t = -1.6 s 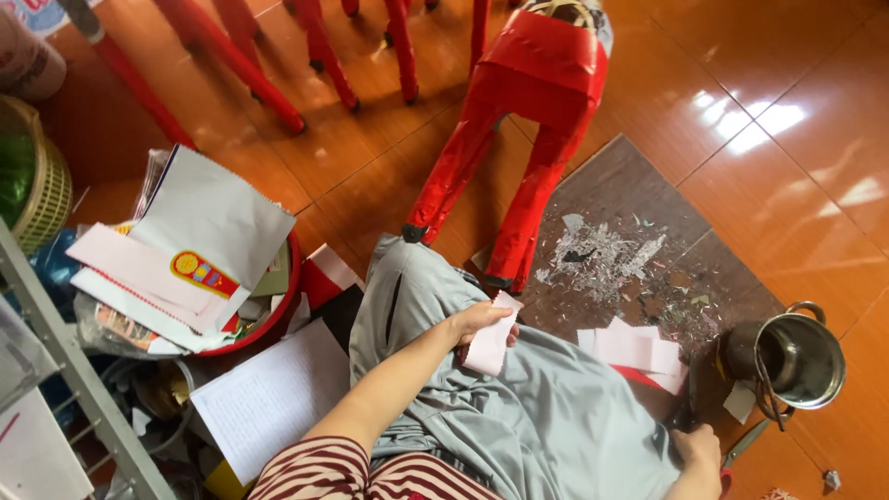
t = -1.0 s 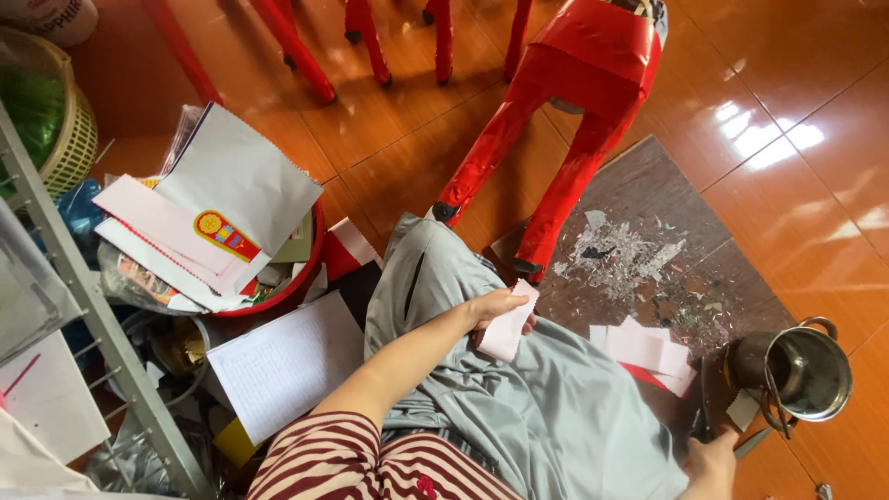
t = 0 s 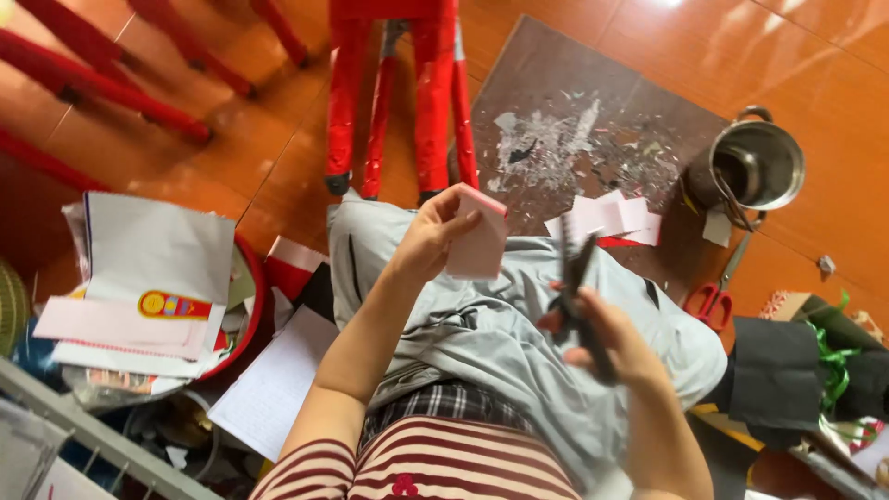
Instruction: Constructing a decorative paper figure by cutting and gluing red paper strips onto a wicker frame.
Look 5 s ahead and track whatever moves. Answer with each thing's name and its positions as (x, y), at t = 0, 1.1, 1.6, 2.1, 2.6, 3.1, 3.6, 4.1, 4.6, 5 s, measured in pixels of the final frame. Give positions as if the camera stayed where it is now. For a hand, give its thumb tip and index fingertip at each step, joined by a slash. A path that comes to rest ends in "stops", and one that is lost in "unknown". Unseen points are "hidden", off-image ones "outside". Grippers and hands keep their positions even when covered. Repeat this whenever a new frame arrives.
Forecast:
black-handled pinking shears: (572, 299) (536, 305) (527, 302) (526, 299) (589, 263) (514, 304) (517, 344) (533, 308) (534, 295) (522, 293)
red and white paper strip: (478, 236) (482, 243) (485, 262) (485, 262) (507, 254) (515, 235) (470, 256) (464, 244) (497, 245) (488, 241)
left hand: (476, 216)/(483, 204) (489, 238)/(505, 202) (495, 254)/(513, 235) (497, 254)/(514, 237) (508, 247)/(522, 227) (475, 229)/(511, 247) (481, 220)/(492, 228) (480, 222)/(484, 232) (496, 249)/(491, 258) (487, 244)/(483, 253)
right hand: (570, 364)/(573, 289) (550, 371)/(519, 301) (551, 365)/(508, 308) (528, 354)/(512, 303) (542, 298)/(587, 234) (516, 296)/(526, 273) (501, 373)/(495, 318) (552, 363)/(512, 306) (567, 342)/(509, 289) (533, 325)/(506, 292)

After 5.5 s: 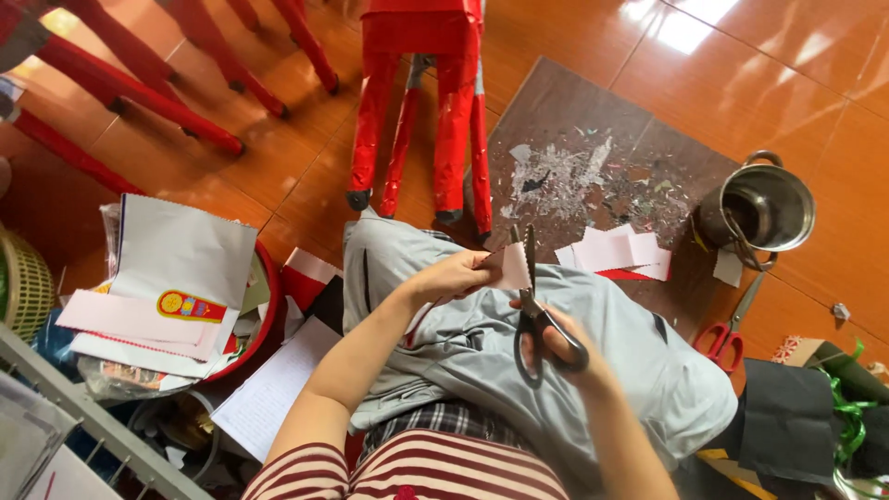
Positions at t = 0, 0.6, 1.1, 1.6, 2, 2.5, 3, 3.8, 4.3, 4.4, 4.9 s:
black-handled pinking shears: (532, 308) (663, 283) (677, 306) (701, 297) stops
red and white paper strip: (500, 269) (409, 312) (399, 315) (452, 255) (518, 152) (511, 140) (557, 166) stops
thin glue brush: (740, 237) (740, 237) (740, 237) (740, 237) (729, 234) (715, 230) (734, 211) (725, 230) stops
left hand: (500, 276)/(501, 280) (481, 273)/(491, 273) (492, 278)/(502, 282) (527, 287)/(540, 288) (515, 213)/(515, 208) (495, 204)/(498, 203) (521, 227)/(513, 216) (562, 419)/(513, 376) (564, 417)/(526, 383) (564, 414)/(526, 383) (563, 415)/(516, 372)
right hand: (550, 333)/(512, 303) (659, 289)/(668, 277) (664, 304)/(692, 284) (547, 237)/(530, 222) (656, 211)/(676, 189) (731, 259)/(751, 252) (745, 249)/(748, 238) (747, 259)/(740, 252) (744, 257)/(737, 250) stops

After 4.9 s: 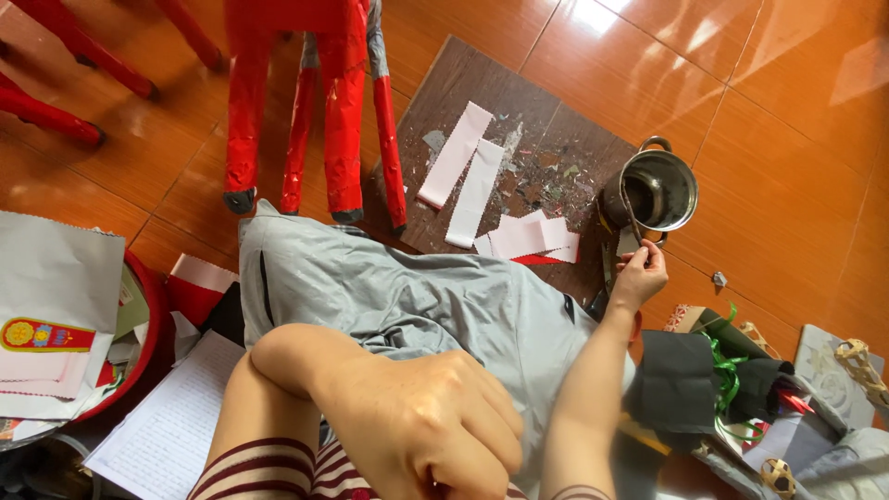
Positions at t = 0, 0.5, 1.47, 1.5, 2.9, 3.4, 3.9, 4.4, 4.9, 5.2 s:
red and white paper strip: (475, 193) (475, 193) (475, 193) (475, 193) (504, 187) (507, 211) (504, 213) (504, 212) (511, 222) (512, 225)
thin glue brush: (632, 219) (629, 213) (629, 213) (629, 213) (529, 234) (507, 226) (489, 307) (507, 302) (501, 220) (513, 246)
left hand: outside/(429, 461) (468, 212)/(422, 232) (465, 226)/(458, 231) (463, 228)/(457, 232) (474, 255)/(466, 248) (467, 276)/(469, 269) (464, 274)/(475, 278) stops
right hand: (646, 245)/(640, 238) (636, 241)/(635, 241) (624, 247)/(633, 241) (620, 246)/(631, 243) (532, 275)/(539, 256) (522, 266)/(517, 244) (505, 354)/(498, 328) (521, 355)/(518, 329) (510, 260)/(510, 238) (523, 282)/(521, 264)

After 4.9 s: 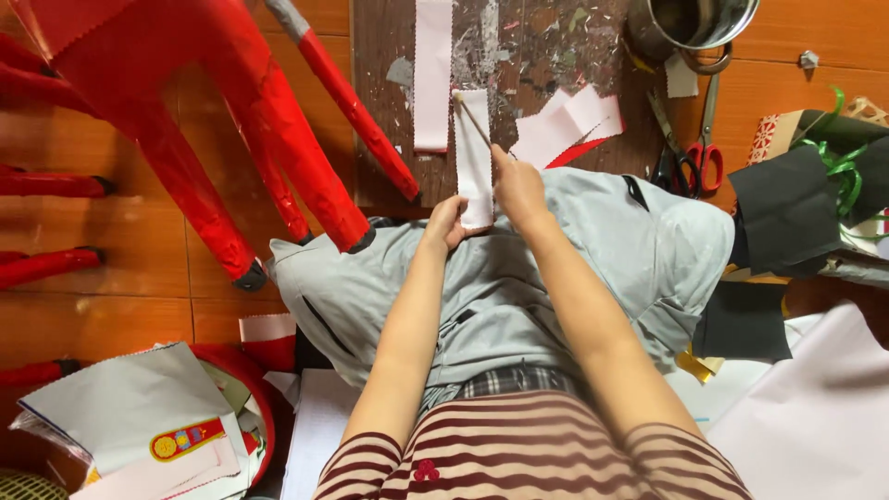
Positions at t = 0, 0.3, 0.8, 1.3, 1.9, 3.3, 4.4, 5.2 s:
red and white paper strip: (474, 158) (474, 163) (471, 172) (466, 190) (468, 215) outside hidden hidden
thin glue brush: (476, 125) (503, 147) (660, 59) (661, 23) stops
red paper-covered wicker horse figure: (146, 49) (146, 49) (146, 49) (146, 49) (146, 49) outside (174, 31) (164, 142)
left hand: (466, 199)/(478, 194) (467, 199)/(481, 197) (465, 207)/(475, 202) (465, 207)/(475, 203) (452, 233)/(442, 220) outside (171, 144)/(145, 128) (227, 134)/(216, 128)
right hand: (504, 169)/(494, 145) (530, 185)/(519, 165) (681, 70)/(662, 72) (489, 242)/(481, 240) (476, 216)/(469, 191) outside (271, 143)/(261, 99) (290, 145)/(267, 123)

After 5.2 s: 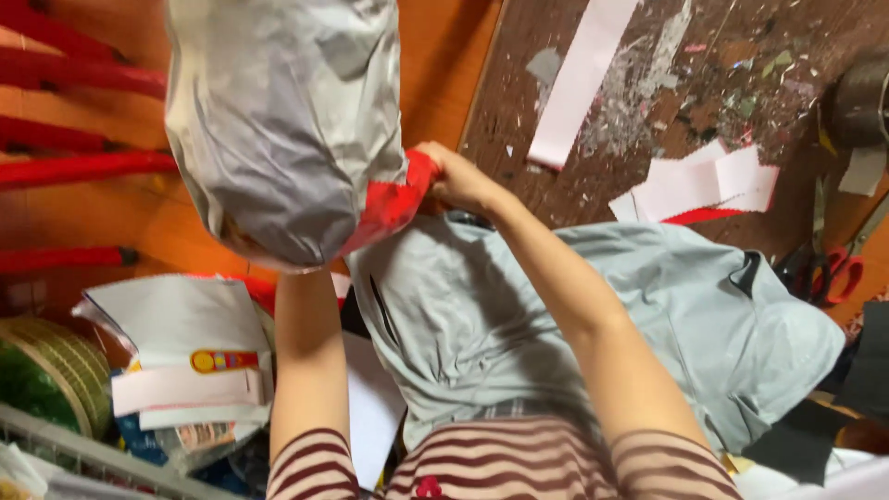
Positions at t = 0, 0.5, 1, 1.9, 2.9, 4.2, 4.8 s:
red and white paper strip: (583, 76) (572, 57) (565, 87) (529, 101) (530, 112) (523, 106) (531, 118)
red and white paper strip: hidden hidden hidden (574, 127) (567, 95) stops
red paper strip with curled end: hidden hidden (590, 4) (556, 6) stops
thin glue brush: (888, 146) (888, 146) (888, 146) (830, 86) (545, 83) (533, 78) (708, 56)
red paper-covered wicker horse figure: (285, 118) outside stops
left hand: (363, 167)/(353, 154) (382, 202)/(379, 195) (526, 148)/(537, 152) (525, 166)/(521, 159) (525, 179)/(524, 164) (507, 161)/(520, 157) (512, 173)/(528, 175)
right hand: (422, 192)/(407, 165) (551, 148)/(559, 126) (555, 177)/(559, 173) (827, 167)/(841, 160) (584, 163)/(575, 124) (556, 158)/(549, 115) (678, 115)/(695, 82)

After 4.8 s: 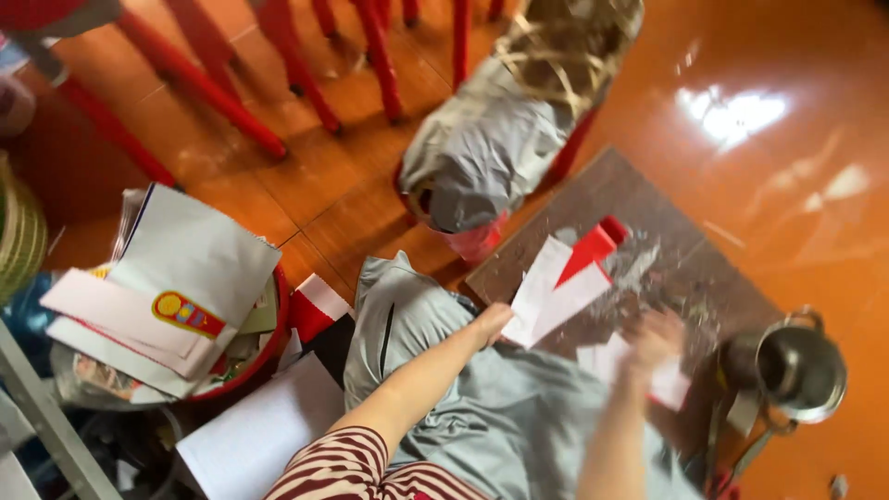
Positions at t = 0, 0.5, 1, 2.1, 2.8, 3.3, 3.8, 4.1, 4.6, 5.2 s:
red and white paper strip: (536, 289) (530, 294) (513, 308) (356, 200) (350, 158) (402, 179) (409, 160) (429, 176) (451, 157) (451, 157)
red and white paper strip: (572, 299) (572, 299) (572, 299) (572, 299) (572, 299) (572, 299) (572, 299) (572, 299) (552, 268) (556, 264)
thin glue brush: (665, 311) (758, 355) stops
red paper-covered wicker horse figure: (514, 118) (514, 118) (514, 118) (514, 118) (514, 118) (514, 118) (514, 118) (464, 106) (496, 107) (496, 107)
left hand: (522, 310)/(532, 317) (522, 316)/(531, 319) (507, 308)/(518, 309) (313, 162)/(327, 161) (345, 82)/(352, 99) (369, 108)/(387, 95) (346, 98)/(377, 78) (365, 108)/(400, 96) (427, 229)/(430, 231) (523, 286)/(524, 287)
right hand: (651, 320)/(664, 305) (659, 332)/(658, 322) (518, 351)/(510, 346) (455, 238)/(452, 231) (447, 170)/(441, 182) (486, 188)/(472, 186) (484, 170)/(523, 129) (492, 156)/(528, 129) (523, 282)/(540, 272) (527, 298)/(540, 288)

